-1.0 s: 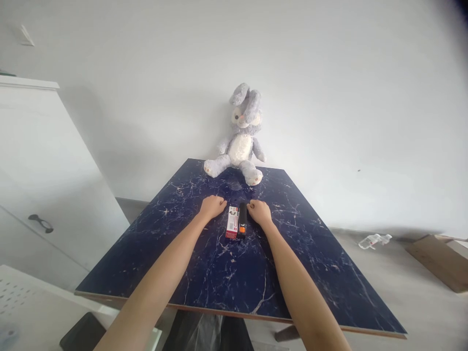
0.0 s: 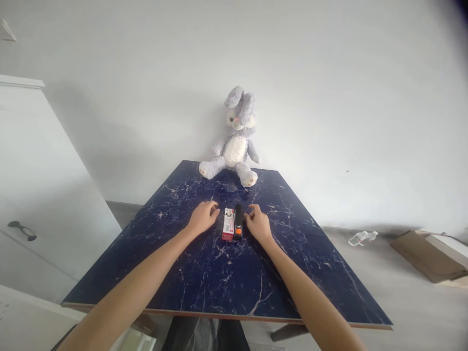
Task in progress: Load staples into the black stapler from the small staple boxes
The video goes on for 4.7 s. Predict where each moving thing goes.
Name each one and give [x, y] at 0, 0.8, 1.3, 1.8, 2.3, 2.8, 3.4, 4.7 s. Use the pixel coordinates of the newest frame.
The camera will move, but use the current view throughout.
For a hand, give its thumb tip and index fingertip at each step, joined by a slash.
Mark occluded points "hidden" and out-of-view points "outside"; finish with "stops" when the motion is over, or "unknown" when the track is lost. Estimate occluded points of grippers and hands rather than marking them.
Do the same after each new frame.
black stapler with orange tab: [238, 221] [238, 219] [277, 207] [304, 211] stops
small red and white staple box: [228, 227] [229, 226] [270, 214] [297, 215] stops
small red and white staple box: [227, 236] [228, 235] [271, 221] [296, 222] stops
small red and white staple box: [227, 239] [229, 239] [271, 224] [295, 226] stops
small white box with dark pattern: [229, 213] [229, 213] [266, 204] [288, 207] stops
left hand: [220, 210]/[219, 207] [225, 241]/[222, 207] [272, 229]/[262, 199] [266, 211]/[264, 201] [218, 192]/[217, 197] [221, 194]/[219, 200] stops
right hand: [247, 214]/[247, 208] [239, 222]/[238, 215] [277, 211]/[276, 207] [319, 207]/[319, 203] [231, 197]/[233, 201] stops

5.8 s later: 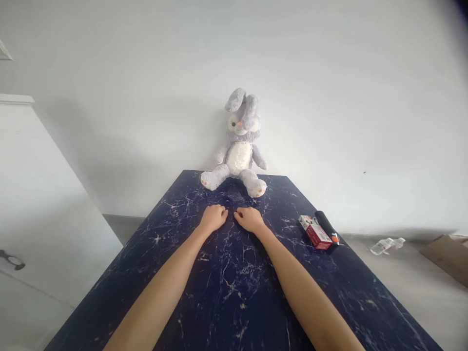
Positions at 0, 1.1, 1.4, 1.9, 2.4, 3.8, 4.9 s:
black stapler with orange tab: [327, 227] [327, 227] [327, 227] [327, 227] [323, 223] [224, 219] [189, 222]
small red and white staple box: [320, 233] [320, 233] [320, 233] [320, 233] [318, 232] [215, 236] [161, 232]
small red and white staple box: [317, 240] [317, 240] [317, 240] [317, 240] [318, 240] [216, 248] [154, 247]
small red and white staple box: [317, 245] [317, 245] [317, 245] [317, 245] [317, 245] [218, 249] [164, 247]
small white box with dark pattern: [306, 221] [306, 221] [306, 221] [306, 221] [306, 221] [212, 222] [177, 216]
left hand: [227, 211]/[224, 217] [223, 211]/[227, 210] [221, 213]/[227, 210] [227, 238]/[230, 240] [230, 244]/[235, 239] [193, 213]/[196, 207] [175, 230]/[177, 215]
right hand: [236, 213]/[240, 217] [242, 206]/[244, 213] [242, 206]/[243, 208] [270, 222]/[266, 218] [325, 220]/[322, 224] [222, 221]/[222, 216] [204, 205]/[196, 215]

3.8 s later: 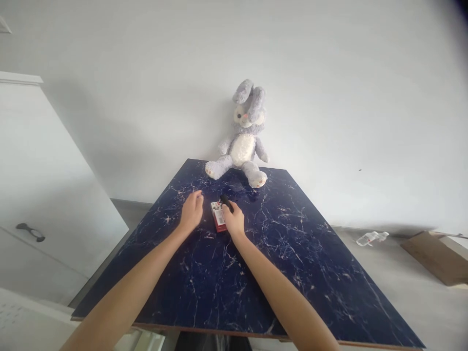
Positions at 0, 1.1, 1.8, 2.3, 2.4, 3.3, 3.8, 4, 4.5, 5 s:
black stapler with orange tab: [227, 205] [195, 206] stops
small red and white staple box: [220, 218] [173, 212] [173, 217] [175, 211] [174, 210] [176, 218] [176, 218] [176, 218] [176, 218] [172, 199]
small red and white staple box: [221, 227] [170, 221] [168, 224] [173, 219] stops
small red and white staple box: [221, 230] [174, 226] [173, 227] hidden hidden hidden hidden hidden hidden [175, 224]
small white box with dark pattern: [216, 207] [186, 200] stops
left hand: [201, 198]/[203, 193] [185, 212]/[185, 199] [186, 208]/[185, 200] [182, 217]/[178, 201] [181, 216]/[178, 199] [176, 206]/[177, 198] [185, 209]/[180, 214] [185, 209]/[181, 213] [185, 209]/[179, 212] [178, 195]/[178, 198]
right hand: [226, 206]/[226, 202] [210, 192]/[202, 200] [209, 206]/[204, 202] [209, 205]/[204, 202] [209, 205]/[204, 202] [209, 205]/[204, 203] [209, 205]/[205, 204] [209, 205]/[205, 204] [213, 204]/[207, 200] [218, 203]/[211, 203]

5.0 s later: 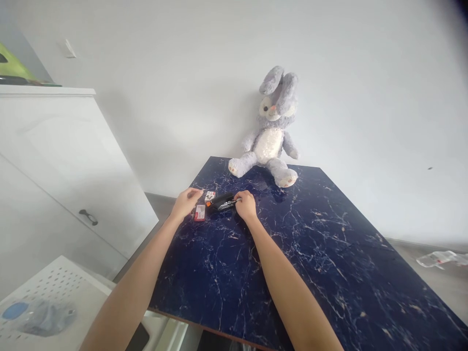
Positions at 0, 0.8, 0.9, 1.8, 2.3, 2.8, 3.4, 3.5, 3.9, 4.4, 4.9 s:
small red and white staple box: [197, 195] [204, 192] [205, 192] [210, 193] [212, 196] [216, 196] [216, 192] [215, 191] [213, 191] [213, 192] [213, 187]
left hand: [203, 191]/[202, 194] [204, 195]/[205, 183] [205, 197]/[208, 183] [206, 197]/[209, 183] [209, 194]/[213, 187] [211, 195]/[216, 188] [208, 196]/[213, 186] [208, 195]/[212, 186] [207, 195]/[212, 185] [206, 194]/[212, 184] [206, 190]/[206, 182]
right hand: [242, 201]/[235, 200] [248, 191]/[245, 188] [247, 190]/[244, 188] [241, 192]/[240, 190] [229, 189]/[229, 188] [227, 190]/[227, 188] [223, 186]/[224, 184] [223, 185]/[223, 183] [223, 186]/[221, 184] [220, 188]/[219, 185] [221, 187]/[224, 185]

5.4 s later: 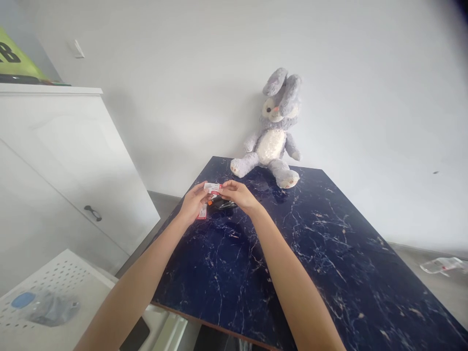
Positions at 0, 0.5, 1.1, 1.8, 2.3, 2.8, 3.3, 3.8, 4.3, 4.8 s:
small red and white staple box: [212, 188] [199, 206] [203, 206] [196, 208] [196, 212] [196, 211] [188, 205] [188, 205] [190, 203] [193, 200]
left hand: [209, 189]/[207, 183] [202, 200]/[205, 201] [213, 210]/[212, 204] [194, 196]/[194, 201] [203, 197]/[204, 200] [200, 198]/[202, 197] [219, 211]/[218, 206] [215, 198]/[216, 195] [217, 200]/[215, 191] [212, 212]/[204, 205]
right hand: [220, 190]/[223, 188] [246, 192]/[243, 194] [235, 203]/[233, 195] [233, 201]/[235, 189] [234, 203]/[234, 189] [233, 203]/[230, 195] [241, 208]/[239, 204] [256, 231]/[252, 222] [257, 233]/[251, 224] [254, 234]/[247, 226]

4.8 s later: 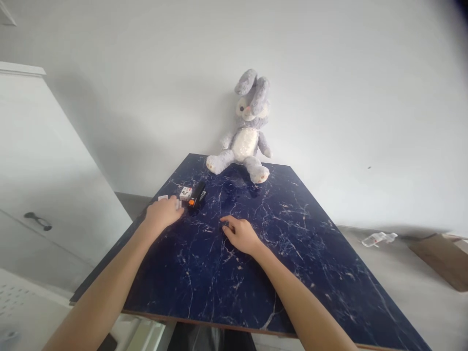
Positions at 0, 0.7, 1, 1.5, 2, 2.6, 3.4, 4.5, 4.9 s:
black stapler with orange tab: [197, 196] [197, 196] [197, 196] [196, 196] [209, 203] [255, 219] [260, 214] stops
small red and white staple box: [163, 199] [161, 200] [160, 200] [159, 201] [179, 200] [224, 205] [232, 203] [229, 206] [228, 208]
small red and white staple box: [178, 204] [181, 208] [180, 205] [182, 206] hidden hidden [233, 217] [234, 223] [230, 220]
small red and white staple box: [173, 216] [173, 216] hidden hidden hidden hidden [238, 224] [237, 230] [237, 230]
small white box with dark pattern: [186, 193] [186, 193] [186, 193] [186, 192] [204, 196] [248, 210] [242, 203] stops
left hand: [185, 209]/[177, 203] [179, 199]/[177, 201] [186, 211]/[180, 205] [192, 210]/[186, 192] [207, 219]/[208, 198] [246, 234]/[249, 212] [237, 216]/[240, 209] [239, 215]/[245, 213] [226, 218]/[228, 212]
right hand: [226, 227]/[220, 221] [227, 228]/[221, 224] [226, 228]/[220, 226] [225, 230]/[219, 228] [224, 213]/[223, 196] [263, 223]/[259, 218] [267, 221]/[269, 217] [267, 223]/[267, 219] [293, 215]/[287, 210]

